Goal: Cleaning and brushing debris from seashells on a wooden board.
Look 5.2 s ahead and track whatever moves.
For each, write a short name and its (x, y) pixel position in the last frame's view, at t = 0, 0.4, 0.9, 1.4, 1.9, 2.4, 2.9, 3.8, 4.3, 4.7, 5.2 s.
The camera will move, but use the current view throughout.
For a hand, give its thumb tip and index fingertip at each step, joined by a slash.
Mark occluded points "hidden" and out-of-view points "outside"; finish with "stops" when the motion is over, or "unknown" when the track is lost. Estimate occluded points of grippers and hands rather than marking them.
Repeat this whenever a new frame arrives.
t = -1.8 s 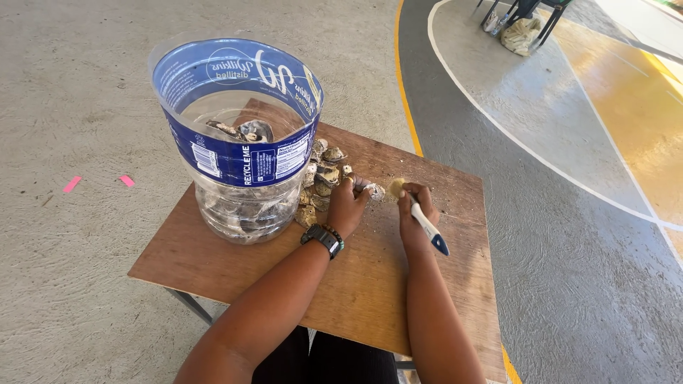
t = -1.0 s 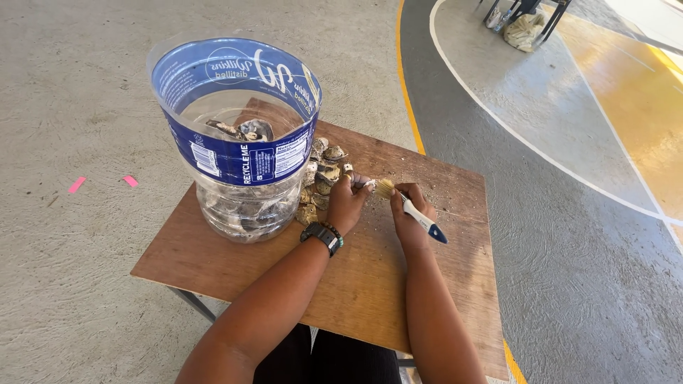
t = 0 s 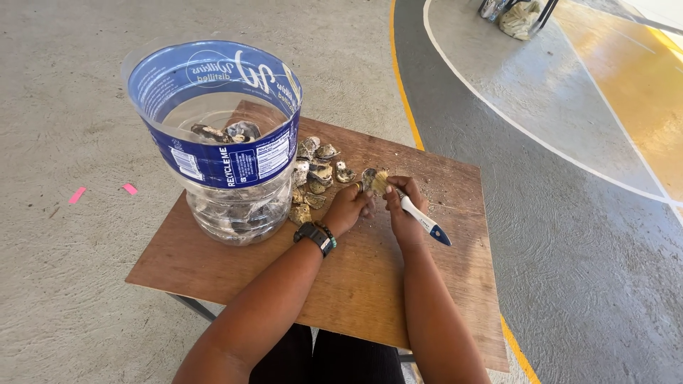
paintbrush with white and blue handle: (413, 209) (419, 205) (419, 212) (418, 209) (414, 208) (423, 207) (427, 209) (427, 213) (435, 215) (432, 211) (437, 214)
small gray oyster shell: (369, 180) (376, 186) (373, 193) (372, 194) (374, 198) (380, 196) (379, 197) (379, 196) (376, 191) stops
left hand: (372, 192)/(370, 200) (370, 197)/(366, 206) (376, 204)/(364, 209) (374, 205)/(365, 210) (378, 206)/(365, 211) (374, 209)/(364, 210) (377, 208)/(363, 211) (378, 208)/(364, 213) (374, 196)/(371, 212) stops
right hand: (388, 186)/(389, 182) (403, 182)/(406, 181) (398, 190)/(396, 193) (391, 192)/(389, 198) (400, 189)/(402, 192) (409, 184)/(412, 187) (413, 184)/(414, 187) (409, 187)/(413, 191) (416, 190)/(408, 194) (410, 188)/(405, 195) (420, 187)/(414, 191)

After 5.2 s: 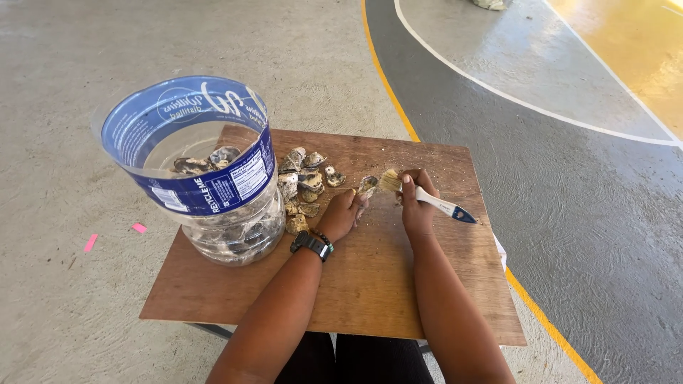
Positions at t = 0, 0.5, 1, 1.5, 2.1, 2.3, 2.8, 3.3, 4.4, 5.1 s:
paintbrush with white and blue handle: (428, 198) (409, 203) (405, 205) (403, 202) (410, 195) (409, 201) (407, 200) (410, 201) (411, 197) (397, 199)
right hand: (405, 175)/(401, 180) (382, 185)/(385, 188) (376, 191)/(381, 192) (379, 185)/(380, 189) (391, 178)/(396, 180) (379, 190)/(379, 192) (378, 190)/(380, 195) (384, 185)/(388, 187) (390, 175)/(395, 176) (378, 182)/(381, 183)

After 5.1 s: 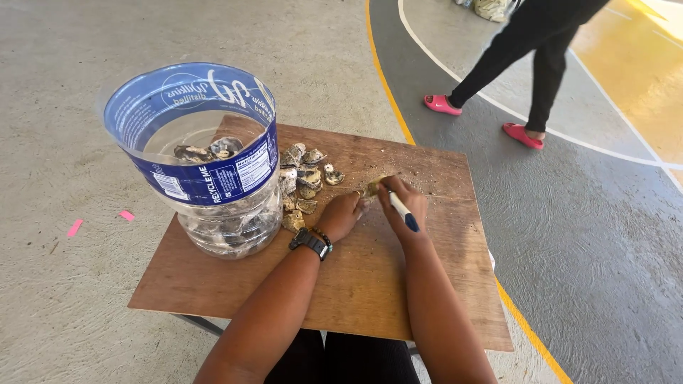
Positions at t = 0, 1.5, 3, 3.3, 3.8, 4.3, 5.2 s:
paintbrush with white and blue handle: (396, 203) (413, 202) (405, 199) (404, 203) (408, 197) (403, 196) (417, 193)
right hand: (378, 184)/(381, 186) (390, 179)/(394, 179) (387, 180)/(391, 182) (382, 186)/(385, 187) (389, 178)/(394, 179) (380, 185)/(381, 185) (401, 172)/(400, 174)

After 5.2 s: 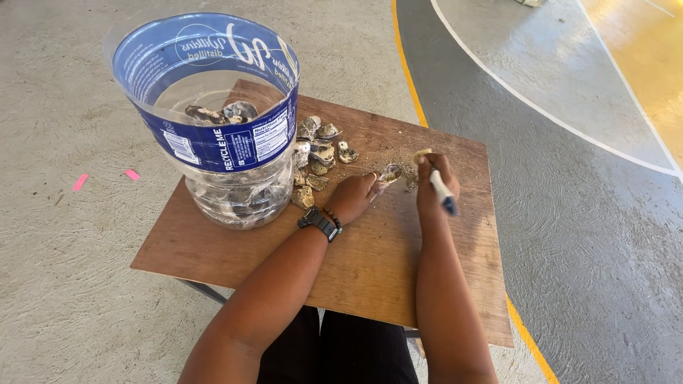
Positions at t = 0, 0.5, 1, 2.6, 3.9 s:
paintbrush with white and blue handle: (437, 181) (437, 176) (438, 169) hidden (414, 175)
small gray oyster shell: (388, 174) (394, 176) (398, 159) hidden hidden
white oyster shell with dark spot: (301, 154) (301, 154) hidden (363, 150) (367, 152)
left hand: (383, 186)/(374, 191) (388, 184)/(380, 180) (301, 157)/(288, 130) (361, 149)/(347, 126) (359, 155)/(359, 143)
right hand: (422, 157)/(420, 160) (402, 164)/(399, 174) (413, 150)/(410, 152) (666, 212)/(628, 217) (392, 156)/(390, 164)

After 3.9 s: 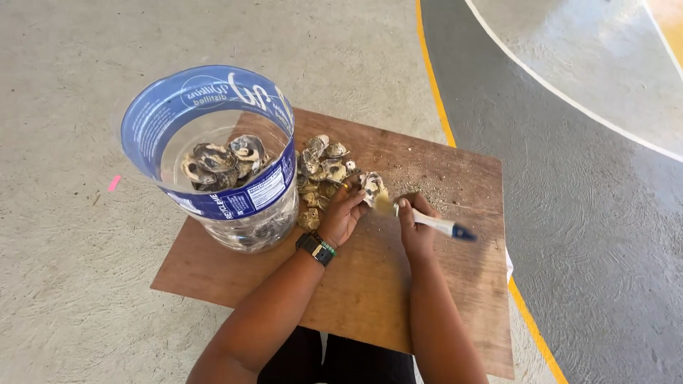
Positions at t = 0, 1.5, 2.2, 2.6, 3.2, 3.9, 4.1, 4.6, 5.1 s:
paintbrush with white and blue handle: (424, 219) (442, 212) (431, 219) (425, 228) (441, 229) (443, 232) (442, 233) (433, 235) (429, 223)
white oyster shell with dark spot: (372, 189) (375, 208) (380, 210) (379, 208) (379, 208) (374, 201) (375, 199) (378, 209) (379, 214)
left hand: (364, 192)/(365, 177) (363, 194)/(371, 216) (369, 197)/(368, 219) (366, 196)/(368, 215) (366, 196)/(364, 216) (356, 191)/(367, 200) (356, 191)/(364, 201) (366, 194)/(366, 213) (367, 199)/(369, 219)
right hand: (399, 197)/(397, 204) (425, 193)/(414, 200) (408, 198)/(406, 205) (404, 203)/(403, 210) (415, 203)/(414, 207) (424, 206)/(420, 207) (419, 204)/(417, 207) (407, 206)/(406, 211) (400, 203)/(402, 208)

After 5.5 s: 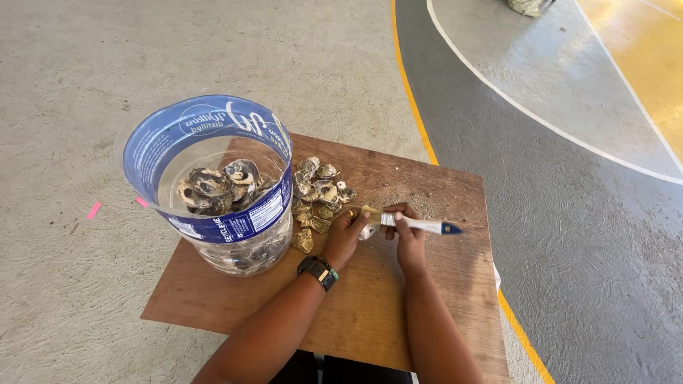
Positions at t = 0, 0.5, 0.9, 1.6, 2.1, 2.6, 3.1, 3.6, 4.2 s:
paintbrush with white and blue handle: (411, 222) (416, 219) (407, 226) (431, 225) (428, 222) (423, 223) (404, 229) (410, 226) (422, 223)
white oyster shell with dark spot: (367, 227) (360, 220) (365, 223) (361, 221) (364, 218) (367, 216) (367, 215) (366, 215) (363, 210)
left hand: (368, 214)/(370, 225) (349, 202)/(348, 224) (348, 204)/(356, 223) (339, 203)/(358, 209) (356, 209)/(357, 208) (356, 207)/(359, 210) (351, 206)/(362, 204) (353, 208)/(362, 203) (360, 210)/(355, 195)
right hand: (393, 212)/(389, 215) (410, 209)/(406, 217) (402, 214)/(398, 221) (421, 213)/(415, 219) (418, 212)/(413, 218) (411, 212)/(406, 215) (396, 218)/(393, 224) (403, 214)/(399, 219) (410, 210)/(407, 212)

